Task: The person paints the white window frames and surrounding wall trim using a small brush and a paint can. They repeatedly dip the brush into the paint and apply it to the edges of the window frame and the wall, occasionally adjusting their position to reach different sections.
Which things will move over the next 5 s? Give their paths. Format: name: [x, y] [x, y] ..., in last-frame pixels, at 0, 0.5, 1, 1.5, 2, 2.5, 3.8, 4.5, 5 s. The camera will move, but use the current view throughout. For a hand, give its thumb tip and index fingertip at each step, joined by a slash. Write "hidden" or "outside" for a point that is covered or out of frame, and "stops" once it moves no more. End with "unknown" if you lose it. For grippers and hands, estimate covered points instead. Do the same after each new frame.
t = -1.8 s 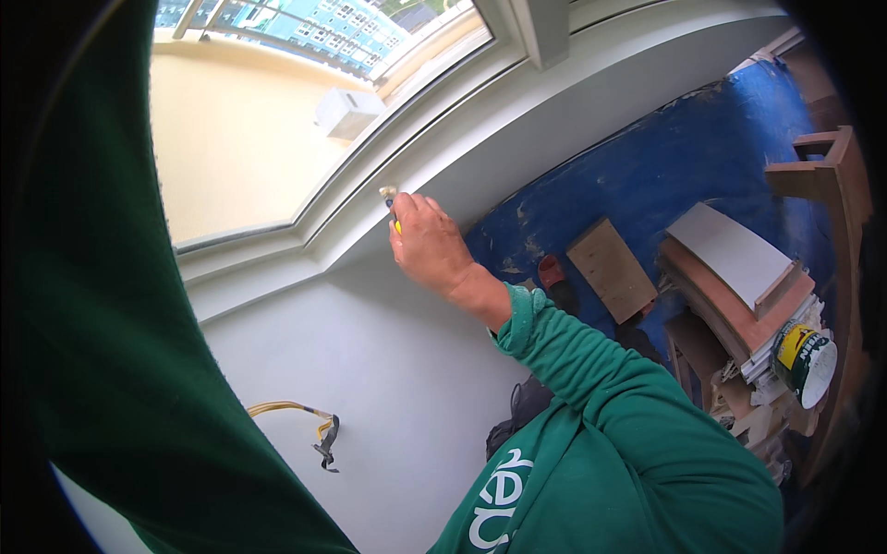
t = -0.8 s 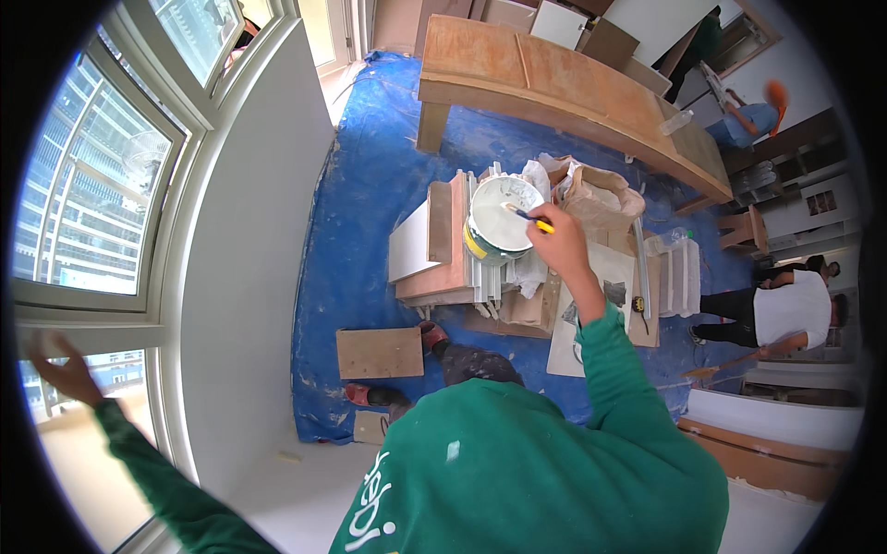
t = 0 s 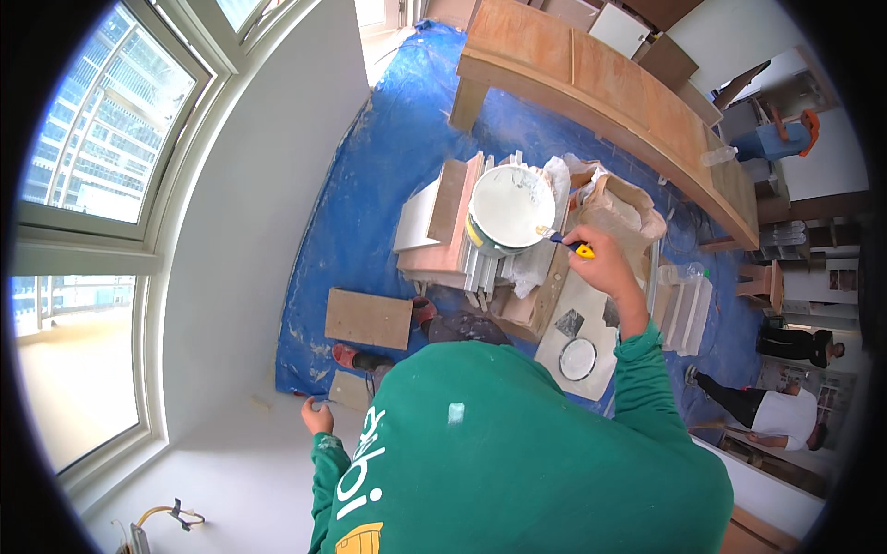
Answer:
small paintbrush with yellow and blue handle: [565, 241] [589, 238] [567, 129] [589, 194] [467, 181] [183, 361] [164, 434] stops
left hand: [323, 407]/[312, 398] [331, 410]/[319, 396] [375, 434]/[365, 426] [361, 444]/[348, 433] [340, 414]/[332, 400] [403, 457]/[398, 451] [416, 469]/[410, 460] stops
right hand: [575, 255]/[572, 242] [605, 226]/[601, 227] [594, 150]/[579, 144] [610, 212]/[599, 197] [493, 189]/[469, 186] [185, 342]/[183, 344] [166, 434]/[165, 432] stops

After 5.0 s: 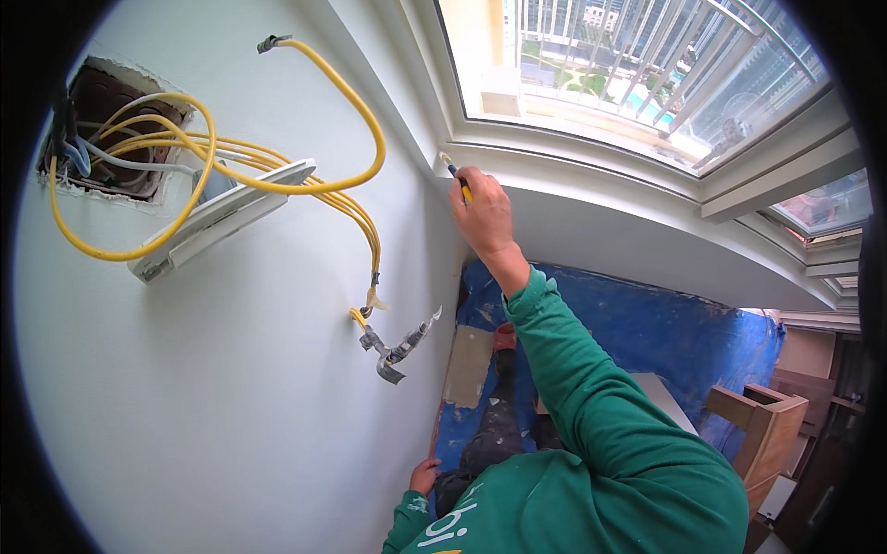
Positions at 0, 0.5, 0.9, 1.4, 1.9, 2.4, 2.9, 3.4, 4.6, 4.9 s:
small paintbrush with yellow and blue handle: [456, 175] [466, 175] [461, 177] [513, 184] [471, 166] [472, 160] [555, 184] [462, 168] [607, 203] [548, 187]
right hand: [459, 182]/[462, 177] [464, 182]/[468, 178] [463, 183]/[468, 179] [506, 197]/[513, 190] [479, 165]/[481, 168] [477, 153]/[479, 156] [557, 181]/[559, 188] [458, 175]/[466, 175] [602, 208]/[607, 203] [541, 193]/[547, 187]

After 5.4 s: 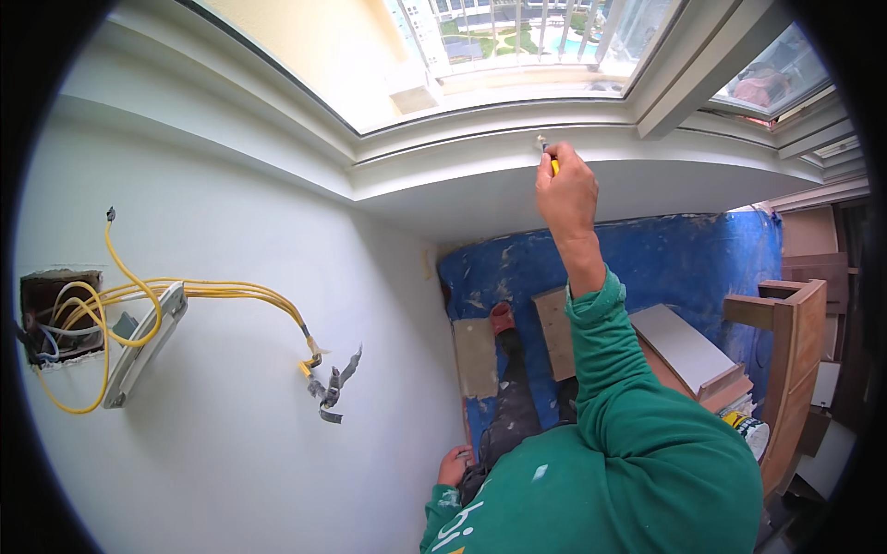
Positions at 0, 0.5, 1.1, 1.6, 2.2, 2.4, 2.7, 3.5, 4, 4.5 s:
small paintbrush with yellow and blue handle: [547, 155] [402, 180] [401, 189] [395, 185] [414, 193] [402, 179] [483, 169] [432, 176] [585, 154] [416, 187]
right hand: [539, 156]/[544, 156] [407, 185]/[411, 181] [412, 198]/[413, 194] [400, 195]/[402, 189] [422, 207]/[423, 198] [404, 191]/[406, 183] [485, 174]/[489, 169] [435, 184]/[440, 177] [575, 163]/[580, 157] [421, 205]/[424, 193]

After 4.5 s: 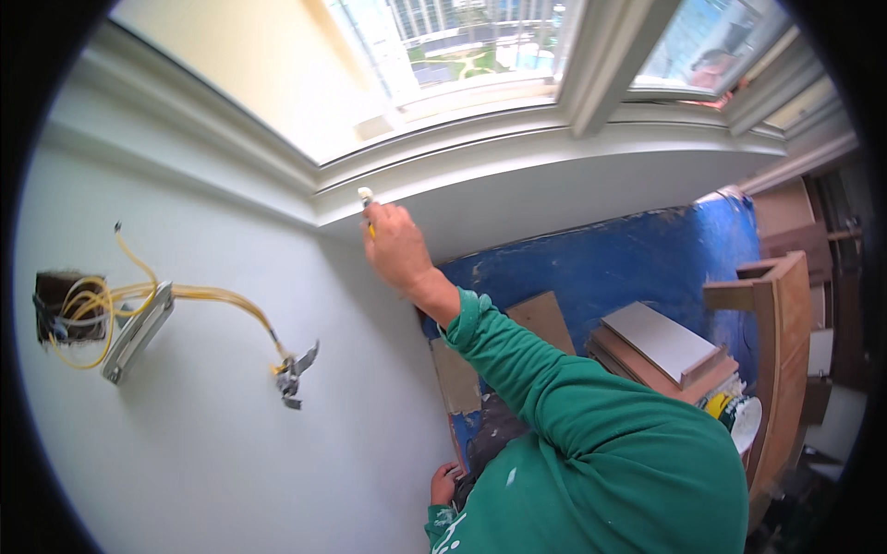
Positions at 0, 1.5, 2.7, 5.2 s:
small paintbrush with yellow and blue handle: [367, 209] [720, 374] [704, 355] [713, 430]
left hand: [454, 473]/[457, 462] [548, 337]/[542, 336] [540, 360]/[543, 348] unknown
right hand: [373, 225]/[374, 214] [723, 379]/[724, 373] [706, 363]/[707, 360] [716, 424]/[716, 425]

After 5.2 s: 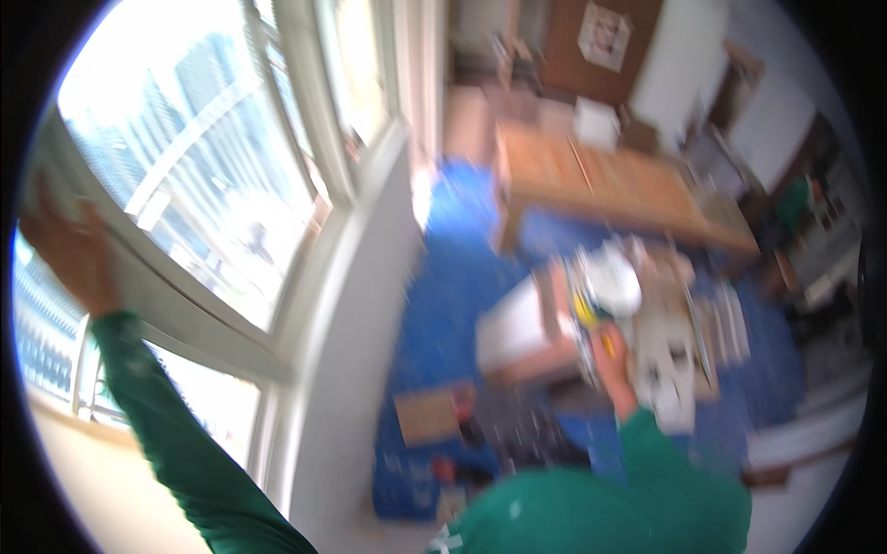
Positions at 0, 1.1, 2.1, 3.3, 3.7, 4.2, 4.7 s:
small paintbrush with yellow and blue handle: [604, 337] hidden hidden [590, 174] [594, 174] stops
right hand: [600, 332]/[601, 332] [576, 253]/[576, 250] [543, 197]/[545, 202] [606, 193]/[607, 193] [609, 194]/[611, 192] stops

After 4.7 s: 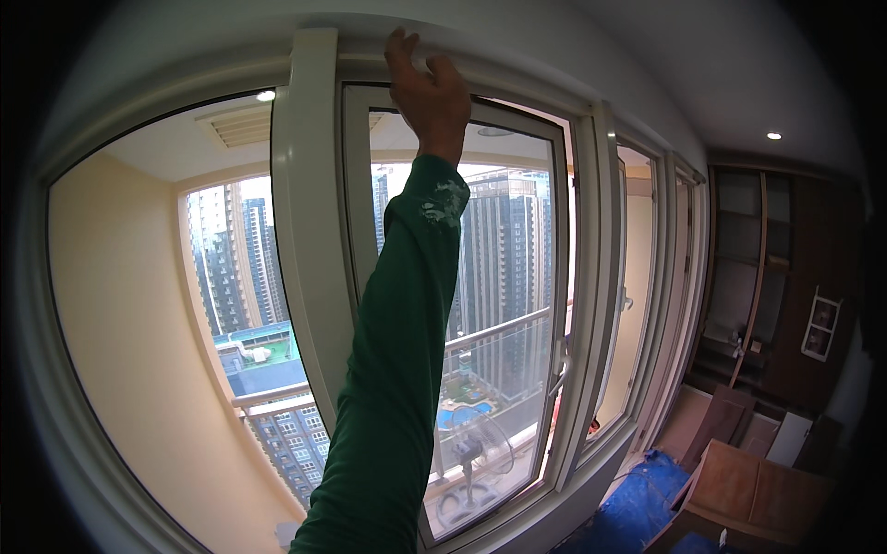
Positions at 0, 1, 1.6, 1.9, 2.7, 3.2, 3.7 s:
small paintbrush with yellow and blue handle: [723, 540] [729, 538] [725, 548] outside outside outside hidden
left hand: [440, 60]/[393, 30] [441, 66]/[374, 36] [500, 110]/[457, 71] [610, 488]/[613, 481] outside outside outside
right hand: outside [729, 551]/[731, 550] outside outside outside unknown

